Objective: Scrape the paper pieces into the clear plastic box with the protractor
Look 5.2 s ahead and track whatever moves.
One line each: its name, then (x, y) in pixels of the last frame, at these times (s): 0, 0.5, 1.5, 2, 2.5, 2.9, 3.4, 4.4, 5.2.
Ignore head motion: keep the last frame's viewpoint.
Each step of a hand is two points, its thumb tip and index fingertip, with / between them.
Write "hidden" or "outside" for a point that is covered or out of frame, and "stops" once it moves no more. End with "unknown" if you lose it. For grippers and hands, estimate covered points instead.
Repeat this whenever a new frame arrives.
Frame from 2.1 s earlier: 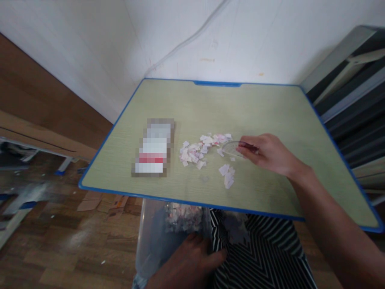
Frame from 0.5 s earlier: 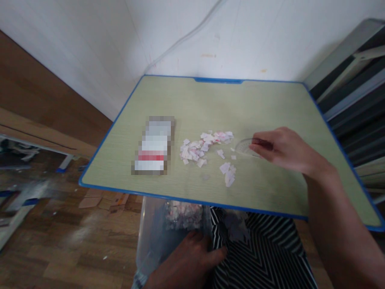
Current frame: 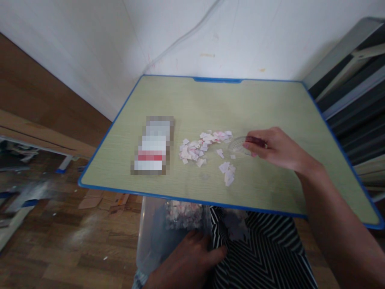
clear plastic protractor: (242, 146) (248, 146) (241, 147) (242, 151) (233, 154) (244, 144) (245, 150) (235, 150) (247, 153)
right hand: (244, 144)/(256, 152) (251, 148)/(261, 156) (243, 146)/(257, 153) (243, 149)/(259, 154) (237, 151)/(252, 158) (245, 144)/(262, 153) (247, 150)/(267, 156) (239, 150)/(253, 157) (247, 152)/(270, 159)

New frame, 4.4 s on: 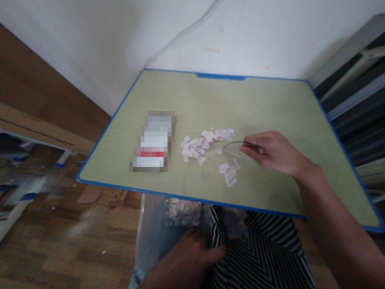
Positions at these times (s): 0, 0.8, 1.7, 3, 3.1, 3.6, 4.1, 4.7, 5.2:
clear plastic protractor: (238, 149) (249, 152) (244, 149) (239, 149) (236, 151) (241, 151) (244, 148) (231, 167) (237, 152)
right hand: (241, 149)/(255, 156) (250, 151)/(273, 159) (245, 148)/(263, 155) (239, 150)/(258, 158) (239, 149)/(258, 157) (245, 147)/(262, 155) (247, 147)/(263, 155) (231, 165)/(249, 172) (241, 149)/(256, 158)

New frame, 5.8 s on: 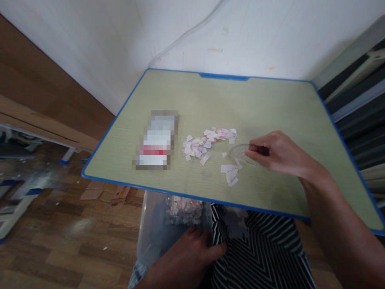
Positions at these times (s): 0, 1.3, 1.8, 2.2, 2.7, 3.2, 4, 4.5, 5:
clear plastic protractor: (244, 153) (230, 167) (231, 156) (230, 156) (239, 150) (244, 150) (250, 143) (242, 158) (236, 169)
small cluster of white paper scraps: (231, 173) (231, 173) (231, 173) (231, 173) (231, 173) (231, 173) (231, 173) (231, 173) (230, 182)
right hand: (246, 150)/(263, 158) (233, 164)/(251, 171) (233, 155)/(251, 164) (233, 155)/(251, 163) (242, 150)/(256, 158) (247, 150)/(262, 158) (251, 144)/(271, 153) (242, 155)/(263, 163) (233, 169)/(244, 176)

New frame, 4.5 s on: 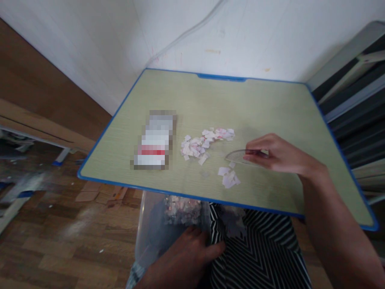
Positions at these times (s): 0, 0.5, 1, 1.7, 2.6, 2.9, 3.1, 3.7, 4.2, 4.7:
clear plastic protractor: (241, 157) (234, 169) (252, 202) (248, 191) (265, 201) (251, 160) (236, 156) (247, 137) (248, 149) (246, 148)
small cluster of white paper scraps: (229, 177) (229, 180) (240, 205) (233, 221) (233, 221) (233, 221) (233, 221) hidden hidden hidden
left hand: (199, 258)/(223, 250) (201, 256)/(220, 252) (202, 256)/(220, 248) (203, 254)/(221, 244) (204, 254)/(222, 245) (202, 256)/(221, 246) (203, 258)/(223, 247) (208, 252)/(221, 244) stops
right hand: (241, 155)/(261, 162) (232, 168)/(242, 175) (255, 200)/(262, 209) (247, 192)/(255, 200) (268, 201)/(280, 213) (253, 158)/(263, 169) (239, 154)/(250, 163) (249, 135)/(261, 144) (249, 147)/(265, 157) (248, 146)/(263, 156)

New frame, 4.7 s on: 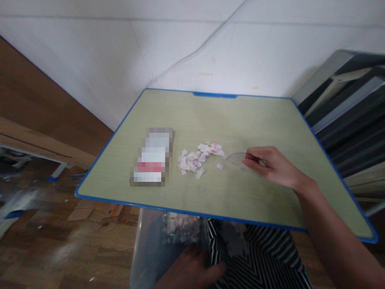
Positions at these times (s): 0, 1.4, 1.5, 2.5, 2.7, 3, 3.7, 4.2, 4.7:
clear plastic protractor: (240, 161) (244, 167) (243, 165) (247, 166) (247, 162) (255, 157) (239, 154) (234, 157) (238, 156)
left hand: (208, 278)/(221, 266) (208, 286)/(222, 269) (208, 286)/(222, 270) (204, 281)/(222, 266) (204, 282)/(221, 267) (204, 284)/(222, 267) (202, 283)/(222, 267) (205, 285)/(223, 267) (205, 286)/(223, 267)
right hand: (242, 160)/(257, 169) (244, 163)/(259, 170) (245, 164)/(260, 171) (247, 163)/(263, 170) (249, 162)/(264, 170) (258, 156)/(269, 165) (239, 154)/(252, 163) (236, 155)/(248, 164) (241, 152)/(255, 161)

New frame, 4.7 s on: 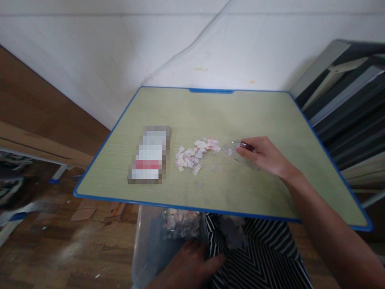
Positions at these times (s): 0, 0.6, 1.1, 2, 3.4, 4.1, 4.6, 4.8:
clear plastic protractor: (235, 151) (252, 149) (231, 149) (230, 155) (217, 164) (215, 165) (236, 161) (232, 160)
right hand: (238, 147)/(252, 156) (248, 147)/(261, 154) (232, 148)/(244, 156) (229, 153)/(244, 161) (216, 161)/(228, 168) (214, 162)/(229, 169) (232, 158)/(249, 165) (229, 155)/(246, 164)

